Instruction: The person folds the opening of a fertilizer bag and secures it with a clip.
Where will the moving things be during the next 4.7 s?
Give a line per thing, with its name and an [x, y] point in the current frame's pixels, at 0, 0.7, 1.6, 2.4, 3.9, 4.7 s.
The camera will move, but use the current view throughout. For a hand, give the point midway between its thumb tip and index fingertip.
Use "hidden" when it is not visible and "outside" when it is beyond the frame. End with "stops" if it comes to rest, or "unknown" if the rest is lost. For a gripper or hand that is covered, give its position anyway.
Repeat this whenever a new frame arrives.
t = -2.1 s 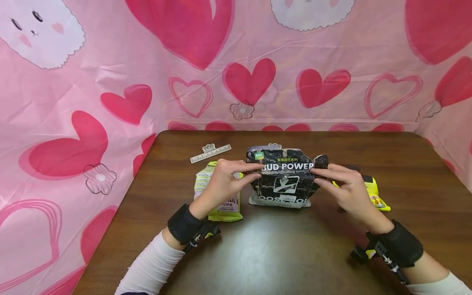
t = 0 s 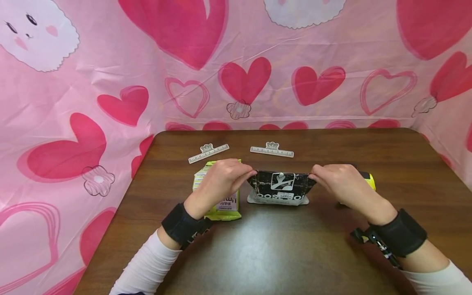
left hand: [252, 176] [266, 171] [279, 175] [274, 176] [268, 174] [263, 175]
right hand: [309, 182] [299, 175] [281, 176] [286, 179] [291, 178] [297, 178]

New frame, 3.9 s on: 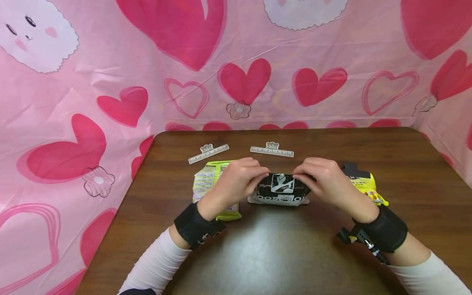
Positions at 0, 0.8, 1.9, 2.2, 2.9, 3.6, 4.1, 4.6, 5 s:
left hand: [267, 175] [262, 176] [255, 173] stops
right hand: [291, 178] [297, 179] [306, 179] [312, 180] [311, 179] [307, 168] [290, 147] [278, 145] [273, 146]

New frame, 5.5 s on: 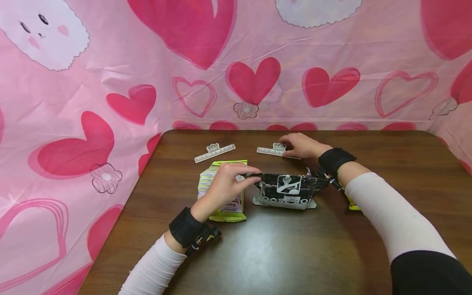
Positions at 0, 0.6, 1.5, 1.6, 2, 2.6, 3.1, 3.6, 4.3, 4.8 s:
white piano-key clip: [279, 151] [280, 151] [291, 151] [292, 150] [296, 148] [307, 145] [308, 152] [310, 155] [304, 164] [300, 167]
right hand: [278, 149] [280, 151] [288, 145] [289, 144] [296, 142] [304, 145] [305, 153] [308, 158] [301, 165] [298, 168]

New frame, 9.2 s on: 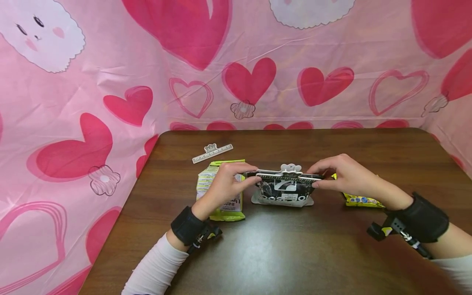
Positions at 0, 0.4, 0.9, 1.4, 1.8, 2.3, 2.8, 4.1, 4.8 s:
black and white fertilizer bag: [284, 189] [284, 189] [296, 189] [295, 187] [294, 185] [294, 184] stops
white piano-key clip: [291, 173] [291, 173] [301, 167] [298, 160] [293, 157] [291, 157] stops
left hand: [258, 176] [258, 177] [271, 172] [270, 161] [266, 159] [263, 159] [262, 160] [247, 151] [210, 164]
right hand: [307, 183] [310, 184] [320, 176] [317, 166] [311, 162] [308, 161] [306, 163] [313, 160] [283, 168]

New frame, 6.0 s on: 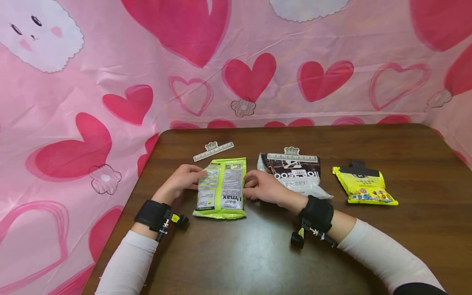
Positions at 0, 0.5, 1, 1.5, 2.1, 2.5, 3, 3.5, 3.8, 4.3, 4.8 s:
lime green Umax bag: [221, 188] [221, 187] [224, 183] [229, 171] [231, 174] [230, 177] [229, 177] [228, 178] [229, 178] [229, 178] [229, 182]
left hand: [202, 175] [204, 174] [207, 167] [208, 162] [210, 167] [212, 171] [203, 164] [207, 174] [207, 176] stops
right hand: [238, 187] [236, 184] [240, 179] [248, 169] [250, 174] [249, 177] [246, 173] [243, 172] [244, 172] [246, 172] [248, 174]

